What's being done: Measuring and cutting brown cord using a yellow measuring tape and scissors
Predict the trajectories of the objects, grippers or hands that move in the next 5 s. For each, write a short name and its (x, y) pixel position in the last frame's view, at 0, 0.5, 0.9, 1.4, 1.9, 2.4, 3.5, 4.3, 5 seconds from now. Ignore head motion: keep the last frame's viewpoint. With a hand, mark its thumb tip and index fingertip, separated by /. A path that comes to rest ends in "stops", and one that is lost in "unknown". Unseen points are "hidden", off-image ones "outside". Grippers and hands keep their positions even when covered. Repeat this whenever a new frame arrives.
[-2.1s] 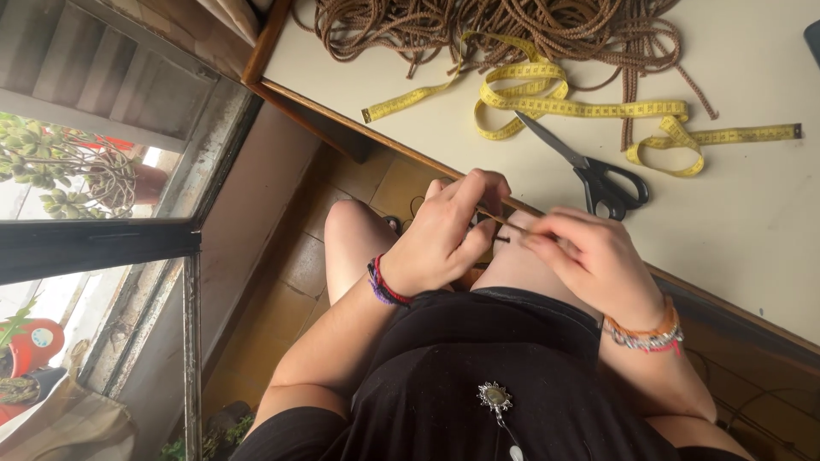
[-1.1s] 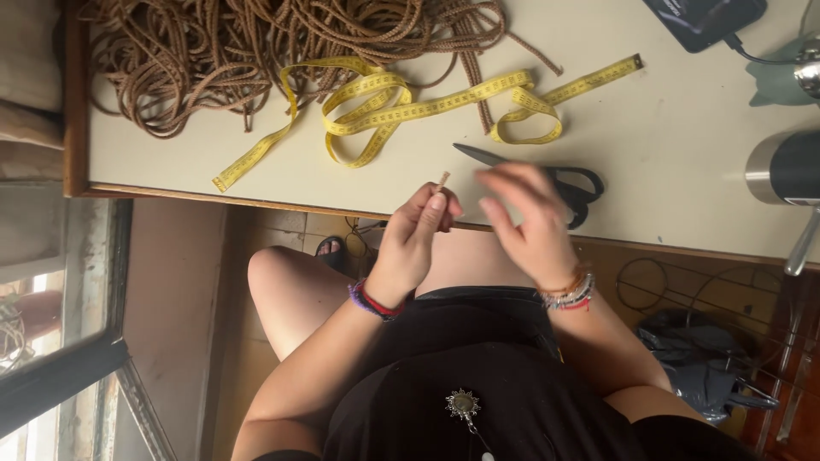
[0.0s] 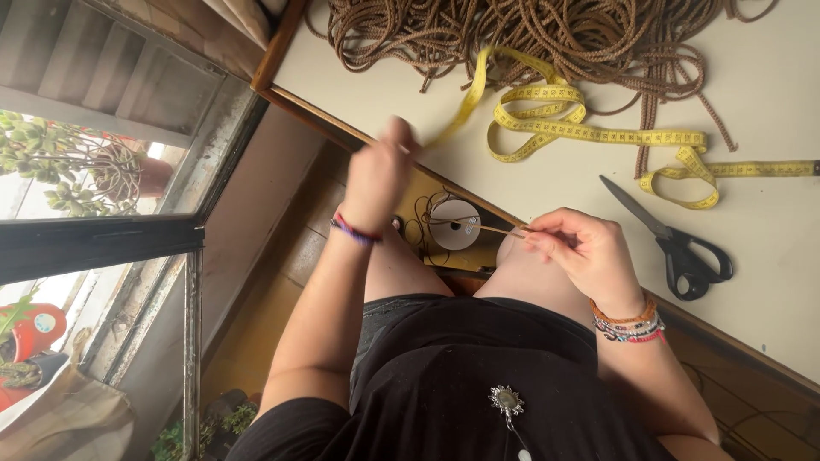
yellow measuring tape: (564, 125) (567, 141) (567, 142) (557, 188) (597, 189) (627, 158) (623, 141) (595, 146) (618, 182)
brown braided cord: (500, 230) (517, 218) (514, 199) (508, 170) (532, 167) (603, 136) (608, 118) (597, 131) (625, 168)
left hand: (403, 152)/(406, 144) (520, 229)/(513, 207) (518, 205)/(508, 196) (425, 153)/(421, 149) (451, 130)/(431, 80) (536, 113)/(536, 117) (499, 69)/(488, 83) (522, 98)/(516, 104) (622, 170)/(621, 171)
right hand: (533, 235)/(529, 230) (523, 216)/(520, 205) (520, 199)/(515, 195) (587, 198)/(580, 183) (614, 191)/(607, 185) (663, 164)/(652, 159) (697, 160)/(690, 160) (686, 178)/(670, 176) (628, 174)/(623, 176)

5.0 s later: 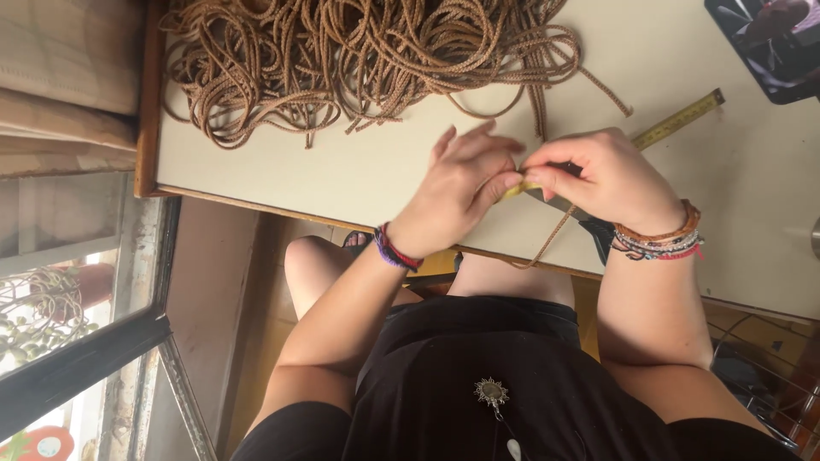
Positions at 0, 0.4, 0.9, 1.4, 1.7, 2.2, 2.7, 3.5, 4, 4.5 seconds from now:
yellow measuring tape: (523, 184) (512, 173) (508, 169) (486, 177) (473, 181) (471, 144) (525, 92) (487, 85) (476, 90) (489, 118)
brown braided cord: (523, 173) (509, 164) (503, 160) (479, 168) (467, 171) (469, 137) (436, 195) (456, 200) (502, 136) (522, 209)
left hand: (516, 181)/(520, 177) (457, 178)/(456, 184) (436, 172)/(438, 176) (402, 174)/(411, 180) (392, 181)/(397, 190) (366, 127)/(382, 116) (448, 8)/outside (463, 75)/(482, 51) (408, 121)/(406, 58) (518, 209)/(505, 206)
right hand: (528, 176)/(525, 178) (567, 162)/(556, 166) (572, 160)/(563, 162) (556, 168)/(546, 171) (540, 172)/(537, 174) (559, 134)/(549, 131) (444, 196)/(434, 201) (464, 198)/(454, 201) (511, 141)/(502, 141) (528, 204)/(521, 202)

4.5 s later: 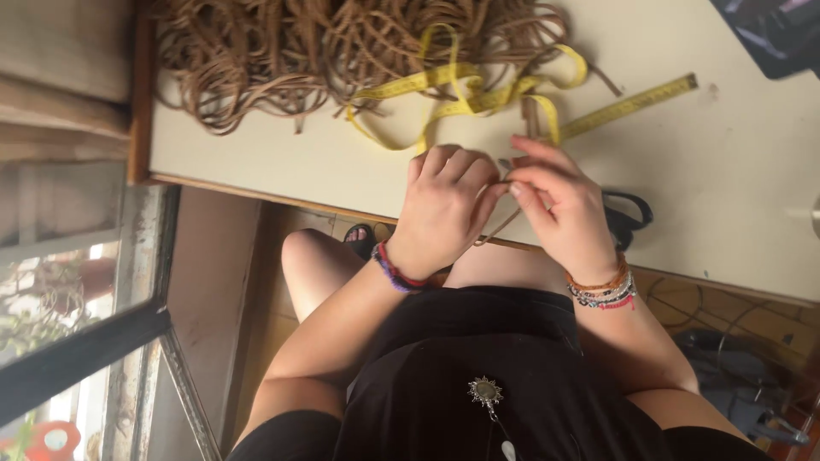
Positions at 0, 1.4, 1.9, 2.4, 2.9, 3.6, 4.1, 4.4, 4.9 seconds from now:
black-handled scissors: (592, 205) (451, 307) (422, 289) (477, 183) stops
brown braided cord: (509, 187) (355, 273) (381, 285) (389, 256) (421, 258) (427, 243) (430, 256) (428, 256) (387, 239)
left hand: (504, 186)/(492, 185) (346, 284)/(357, 299) (379, 290)/(389, 300) (381, 262)/(398, 272) (409, 282)/(424, 278) (422, 253)/(420, 243) (431, 277)/(433, 257) (421, 270)/(429, 257) (301, 218)/(310, 196)
right hand: (515, 182)/(508, 181) (475, 358)/(444, 309) (439, 351)/(416, 293) (496, 219)/(482, 169) (445, 248)/(436, 250) (436, 253)/(431, 271) (449, 258)/(441, 268) (439, 259)/(440, 278) (456, 261)/(452, 268)

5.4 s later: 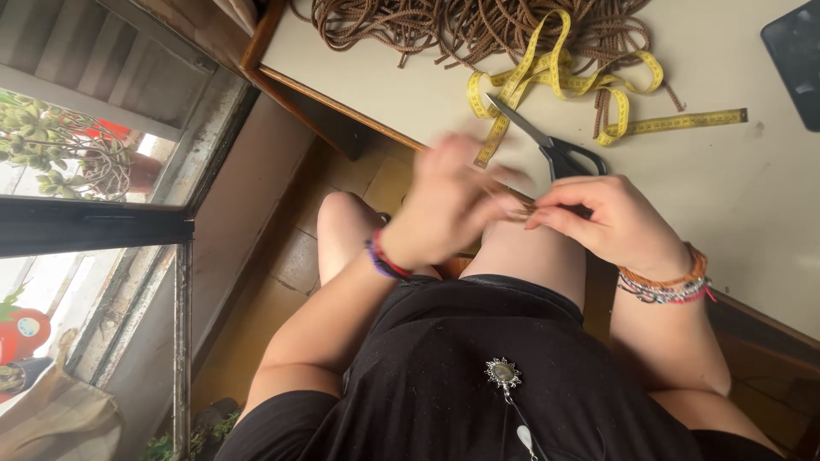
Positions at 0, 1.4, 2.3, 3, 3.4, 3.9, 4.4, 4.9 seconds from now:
brown braided cord: (523, 209) (482, 200) (430, 181) (460, 188) (477, 203) (479, 193) (453, 166) (451, 178)
left hand: (520, 208)/(526, 184) (463, 188)/(457, 156) (412, 187)/(399, 212) (401, 169)/(384, 194) (477, 199)/(478, 208) (470, 187)/(458, 211) (406, 163)/(392, 197) (418, 174)/(406, 205)
right hand: (536, 214)/(529, 228) (505, 202)/(495, 213) (444, 177)/(449, 201) (518, 205)/(515, 220) (473, 199)/(478, 213) (482, 191)/(488, 210) (484, 181)/(487, 198) (479, 192)/(481, 206)

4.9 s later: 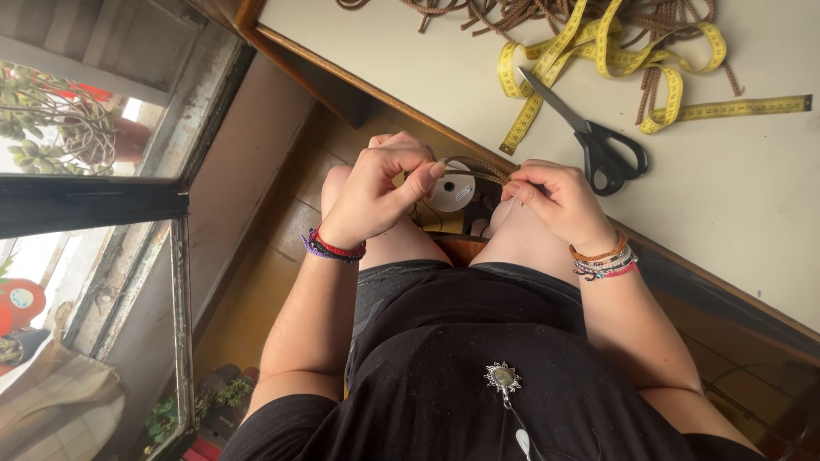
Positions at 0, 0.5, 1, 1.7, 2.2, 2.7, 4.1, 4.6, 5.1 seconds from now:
black-handled scissors: (586, 131) (586, 131) (586, 131) (586, 131) (586, 131) (586, 131) (558, 219) (502, 195) (512, 197)
brown braided cord: (477, 169) (470, 183) (503, 184) (518, 189) (492, 176) (499, 124) (461, 154) (475, 182) (477, 176)
left hand: (442, 166)/(426, 200) (411, 167)/(388, 193) (499, 186)/(493, 161) (508, 185)/(486, 214) (457, 170)/(438, 184) (493, 143)/(492, 90) (443, 159)/(446, 189) (460, 188)/(455, 214) (461, 183)/(454, 210)
right hand: (505, 184)/(506, 198) (534, 189)/(534, 209) (523, 189)/(523, 205) (528, 186)/(534, 209) (527, 177)/(523, 196) (518, 115)/(513, 132) (562, 262)/(541, 225) (513, 257)/(495, 210) (510, 239)/(506, 207)

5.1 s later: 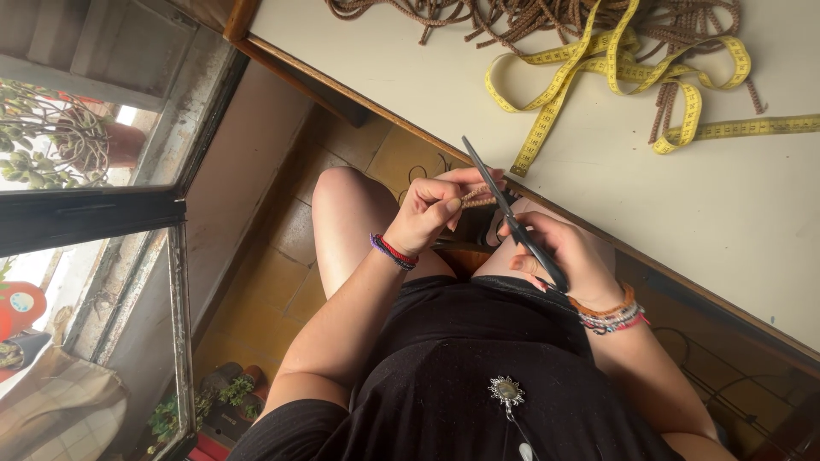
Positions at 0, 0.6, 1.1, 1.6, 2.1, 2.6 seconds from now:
black-handled scissors: (512, 222) (606, 157) stops
brown braided cord: (477, 199) (493, 177) (467, 173) (435, 180) (471, 197) (468, 140)
left hand: (459, 206)/(452, 232) (474, 180)/(477, 211) (449, 180)/(454, 210) (411, 197)/(419, 226) (456, 208)/(460, 237) (456, 160)/(474, 178)
right hand: (510, 263)/(507, 227) (585, 214)/(572, 193) (476, 187)/(468, 200) (469, 166)/(456, 150) (483, 211)/(479, 171) (525, 177)/(502, 188)

